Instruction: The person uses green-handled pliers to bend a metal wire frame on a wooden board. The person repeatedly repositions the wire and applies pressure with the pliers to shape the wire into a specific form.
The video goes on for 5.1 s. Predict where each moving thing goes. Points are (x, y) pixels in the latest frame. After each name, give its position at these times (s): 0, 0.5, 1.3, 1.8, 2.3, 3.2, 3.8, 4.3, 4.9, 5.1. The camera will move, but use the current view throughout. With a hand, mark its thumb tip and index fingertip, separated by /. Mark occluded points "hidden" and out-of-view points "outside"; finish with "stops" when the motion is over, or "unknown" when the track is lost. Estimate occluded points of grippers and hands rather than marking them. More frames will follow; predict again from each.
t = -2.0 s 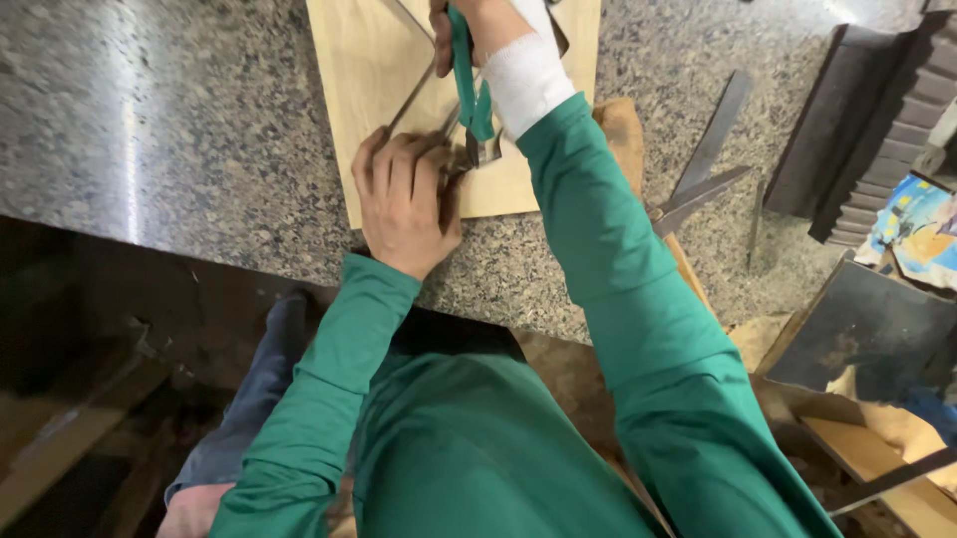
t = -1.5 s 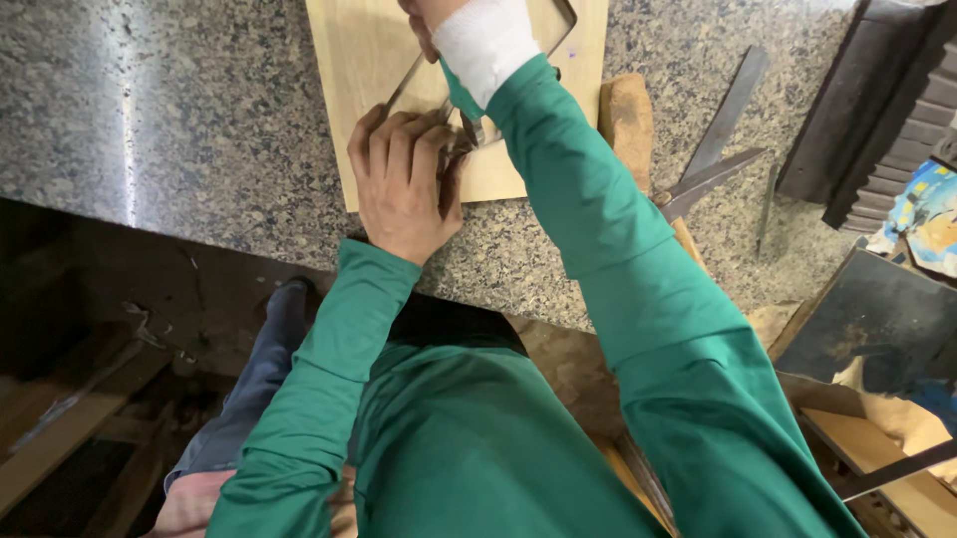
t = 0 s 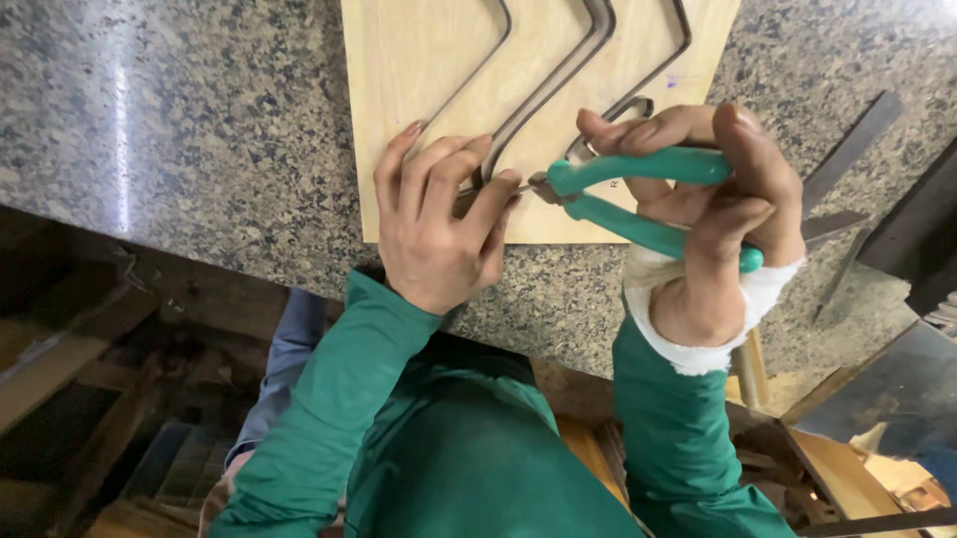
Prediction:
green-handled pliers: (628, 197) (620, 191) (629, 197) (702, 245) (682, 233) (631, 206) (651, 222) (697, 242) (689, 236) (690, 234)
left hand: (503, 200)/(508, 176) (493, 215)/(517, 176) (501, 202)/(518, 163) (503, 201)/(517, 167) (501, 199)/(515, 167) (498, 197)/(511, 166) (505, 200)/(516, 170) (503, 199)/(515, 168) (490, 209)/(533, 179) (494, 207)/(527, 183)
right hand: (751, 223)/(726, 145) (724, 200)/(667, 140) (748, 188)/(701, 144) (803, 268)/(843, 186) (791, 273)/(843, 202) (730, 250)/(709, 190) (786, 259)/(766, 182) (808, 281)/(832, 208) (785, 258)/(807, 178) (787, 258)/(813, 177)

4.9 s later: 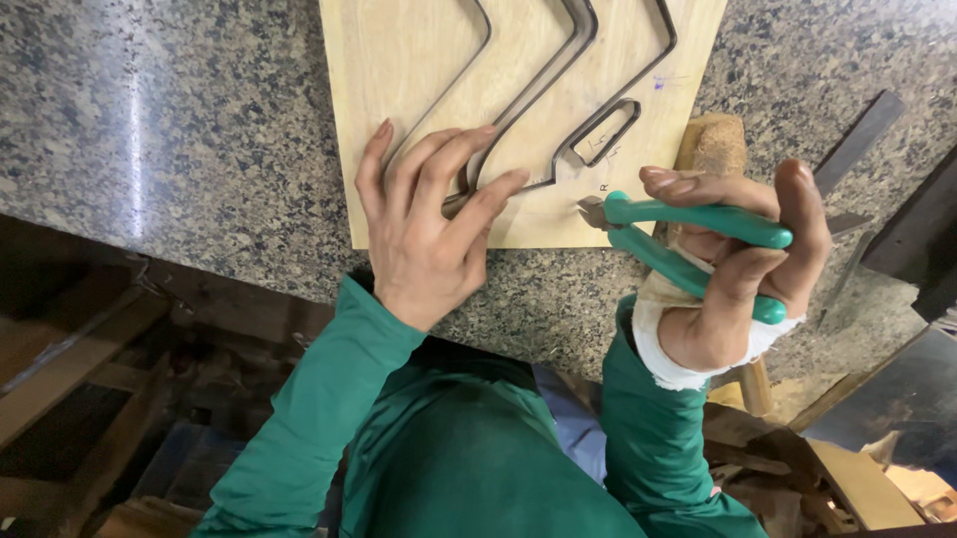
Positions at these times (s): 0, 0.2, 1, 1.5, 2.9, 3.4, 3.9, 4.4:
green-handled pliers: (673, 239) (673, 237) (650, 219) (624, 206) (602, 194) (596, 194) stops
left hand: (477, 212)/(518, 181) (481, 210)/(512, 186) (525, 187)/(506, 180) stops
right hand: (769, 262)/(792, 179) (771, 262)/(798, 178) (787, 264)/(789, 175) (756, 255)/(742, 170) (721, 226)/(698, 156) (712, 232)/(699, 148) (717, 229)/(703, 142) (715, 224)/(680, 153)

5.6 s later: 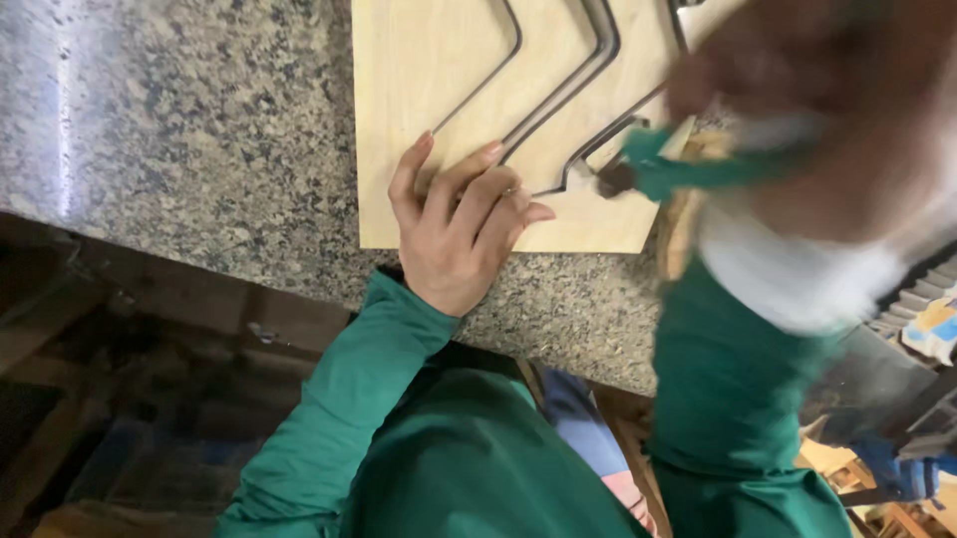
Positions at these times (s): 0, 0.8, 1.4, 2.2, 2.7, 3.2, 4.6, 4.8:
green-handled pliers: (691, 164) (669, 207) (644, 187) (618, 161) (582, 112) (714, 236) (659, 208) (658, 207)
left hand: (540, 207)/(512, 206) (544, 203)/(522, 202) (537, 197)/(518, 200) (540, 192)/(513, 196) (542, 201)/(516, 198) (522, 203)/(520, 201) (513, 208)/(536, 188) (516, 208)/(534, 191)
right hand: (723, 112)/(678, 130) (817, 205)/(753, 163) (775, 165)/(704, 152) (734, 46)/(652, 110) outside/(611, 22) (799, 212)/(796, 155) (775, 206)/(828, 110) (775, 203)/(817, 110)

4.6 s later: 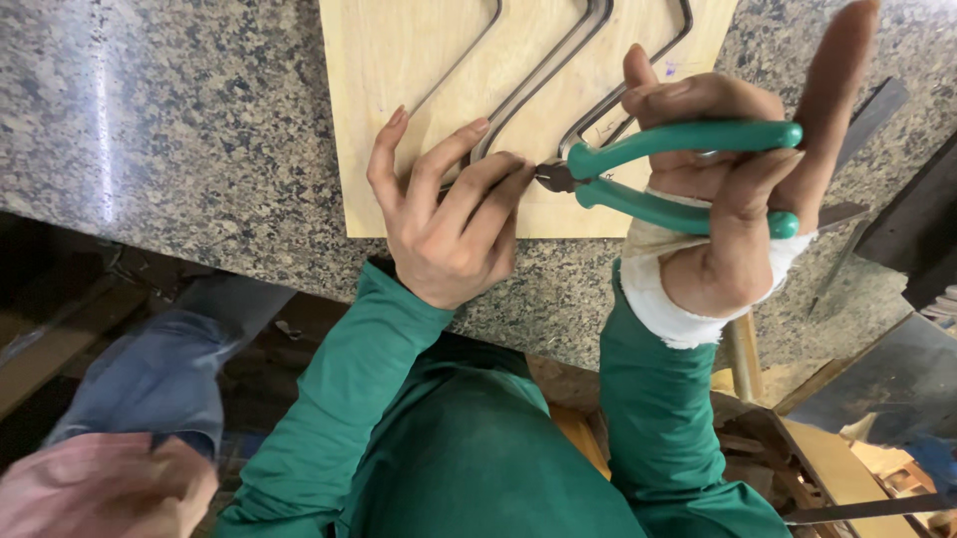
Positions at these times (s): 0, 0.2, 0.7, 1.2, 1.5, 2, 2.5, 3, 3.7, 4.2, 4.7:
green-handled pliers: (655, 176) (655, 175) (643, 203) (695, 210) (688, 212) (647, 173) (637, 160) (558, 101) (546, 104) (732, 207) (687, 194)
left hand: (497, 187)/(520, 164) (501, 187)/(518, 167) (503, 191)/(523, 166) (500, 187)/(521, 172) (501, 188)/(523, 171) (499, 195)/(525, 162) (497, 191)/(523, 158) (489, 191)/(509, 165) (509, 194)/(515, 198) (505, 187)/(515, 185) (504, 192)/(526, 167)
right hand: (788, 162)/(855, 42) (790, 159)/(842, 45) (767, 222)/(710, 163) (834, 220)/(885, 109) (808, 224)/(850, 137) (759, 163)/(774, 77) (759, 153)/(707, 109) outside/(589, 42) outside/(555, 15) (798, 177)/(781, 107) (780, 198)/(843, 92)

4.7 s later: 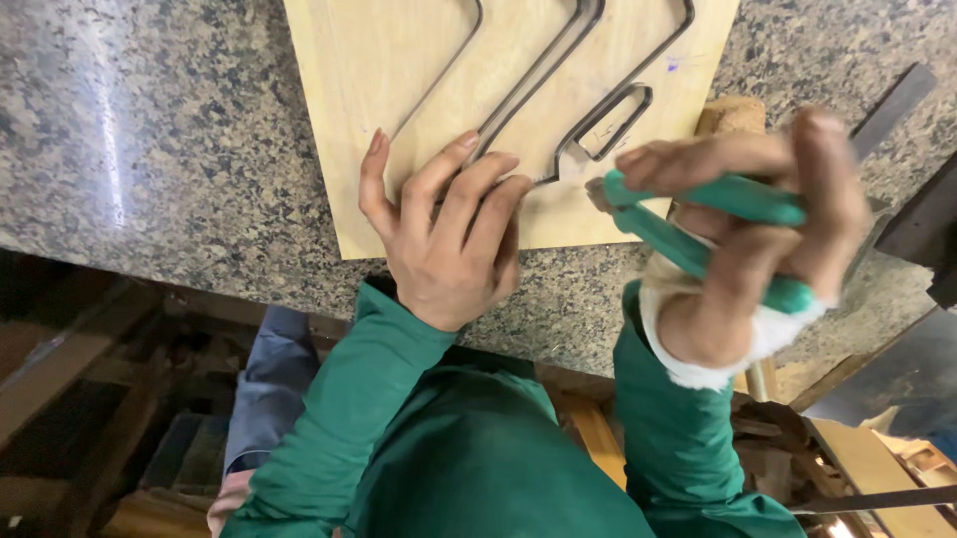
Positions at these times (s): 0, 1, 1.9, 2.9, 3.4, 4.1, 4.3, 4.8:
green-handled pliers: (688, 218) (645, 208) (636, 199) (541, 104) (712, 186) (644, 189) (640, 222) (700, 228)
left hand: (495, 206)/(517, 181) (522, 192)/(512, 183) (521, 189)/(513, 178) (524, 197)/(503, 191) (512, 190)/(502, 185) (492, 200)/(516, 164) stops
right hand: (791, 228)/(866, 105) (758, 228)/(795, 131) (746, 219)/(758, 137) outside/(550, 28) (869, 148)/(849, 56) (777, 210)/(744, 110) (807, 260)/(692, 211) (867, 251)/(893, 145)

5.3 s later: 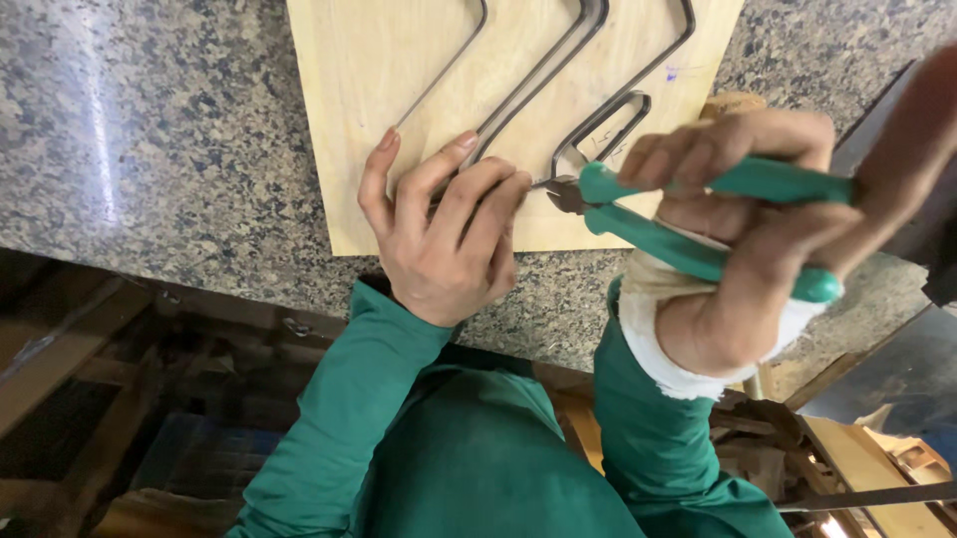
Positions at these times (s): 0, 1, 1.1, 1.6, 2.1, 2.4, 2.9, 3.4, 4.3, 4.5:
green-handled pliers: (680, 214) (640, 187) (633, 173) (548, 115) (527, 124) (715, 179) (701, 205) (655, 187) (693, 245) (688, 243)
left hand: (487, 211)/(519, 175) (485, 206)/(519, 171) (487, 208)/(516, 174) (489, 218)/(510, 183) (493, 213)/(506, 203) (493, 198)/(501, 193) (504, 189)/(515, 175) (492, 197)/(521, 162) (498, 196)/(521, 174) (491, 202)/(526, 174)
right hand: (829, 235)/(721, 197) (803, 144)/(697, 131) (811, 106)/(670, 124) outside/(569, 33) outside/(564, 23) (819, 133)/(728, 87) (794, 201)/(781, 111) (779, 210)/(738, 142) (827, 289)/(867, 185) (834, 284)/(848, 195)

